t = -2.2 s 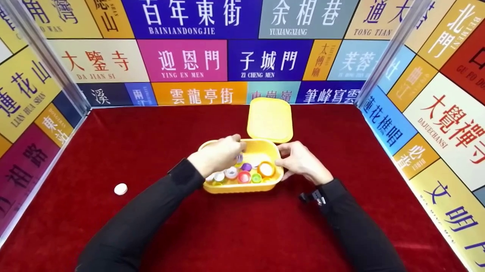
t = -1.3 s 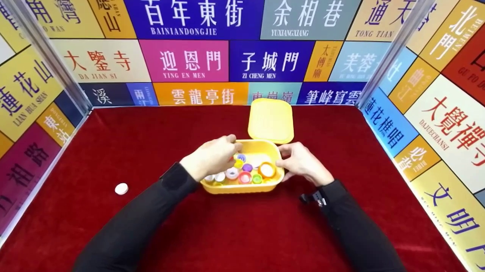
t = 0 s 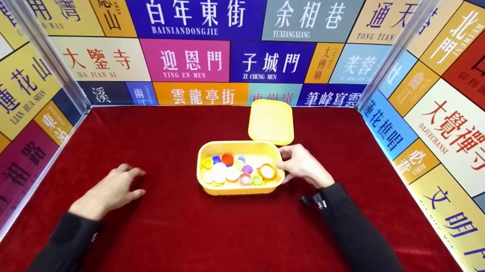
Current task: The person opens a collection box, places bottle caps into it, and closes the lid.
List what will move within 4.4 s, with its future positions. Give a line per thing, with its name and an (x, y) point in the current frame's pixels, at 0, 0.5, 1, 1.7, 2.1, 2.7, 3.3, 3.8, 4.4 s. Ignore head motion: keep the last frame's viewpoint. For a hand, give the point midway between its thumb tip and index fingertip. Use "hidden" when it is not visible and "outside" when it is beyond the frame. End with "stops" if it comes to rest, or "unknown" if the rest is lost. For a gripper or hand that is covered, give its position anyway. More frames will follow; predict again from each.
white bottle cap: hidden (122, 191) (131, 181) (211, 154) (240, 159) (248, 168) stops
left hand: (151, 179) (132, 189) (143, 177) (221, 152) (247, 157) (254, 165) (252, 163) (236, 153) (207, 152)

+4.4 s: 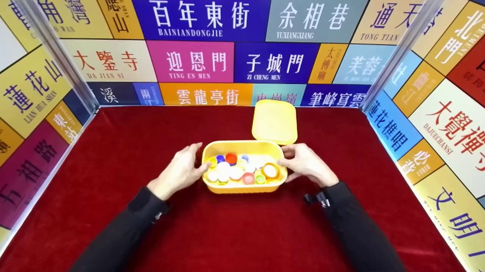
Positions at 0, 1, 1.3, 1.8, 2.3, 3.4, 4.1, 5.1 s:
yellow plastic box: (244, 167) (242, 165) (251, 166) (245, 163) (256, 163) (239, 165) stops
left hand: (211, 151) (212, 159) (218, 158) (214, 157) (220, 158) (208, 159) (207, 163) (208, 163)
right hand: (280, 155) (278, 159) (285, 158) (280, 154) (288, 156) (277, 157) (276, 157) (297, 123)

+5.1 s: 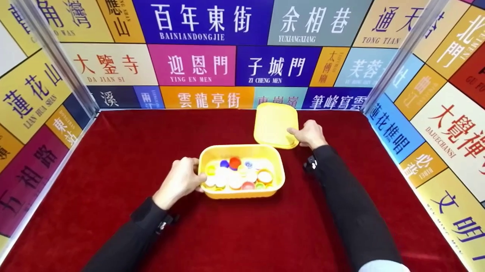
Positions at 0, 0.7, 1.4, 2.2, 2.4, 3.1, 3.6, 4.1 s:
yellow plastic lid: (276, 125) (276, 125) (277, 124) (280, 110) (275, 113) (255, 123) (243, 108) (254, 138)
left hand: (210, 168) (210, 168) (210, 168) (208, 161) (211, 148) (239, 150) (227, 144) (222, 149)
right hand: (300, 127) (295, 131) (295, 130) (299, 120) (295, 124) (277, 137) (287, 126) (295, 125)

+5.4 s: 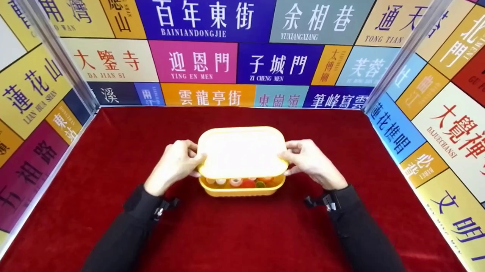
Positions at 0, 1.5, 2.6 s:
yellow plastic lid: (242, 153) (243, 166) hidden

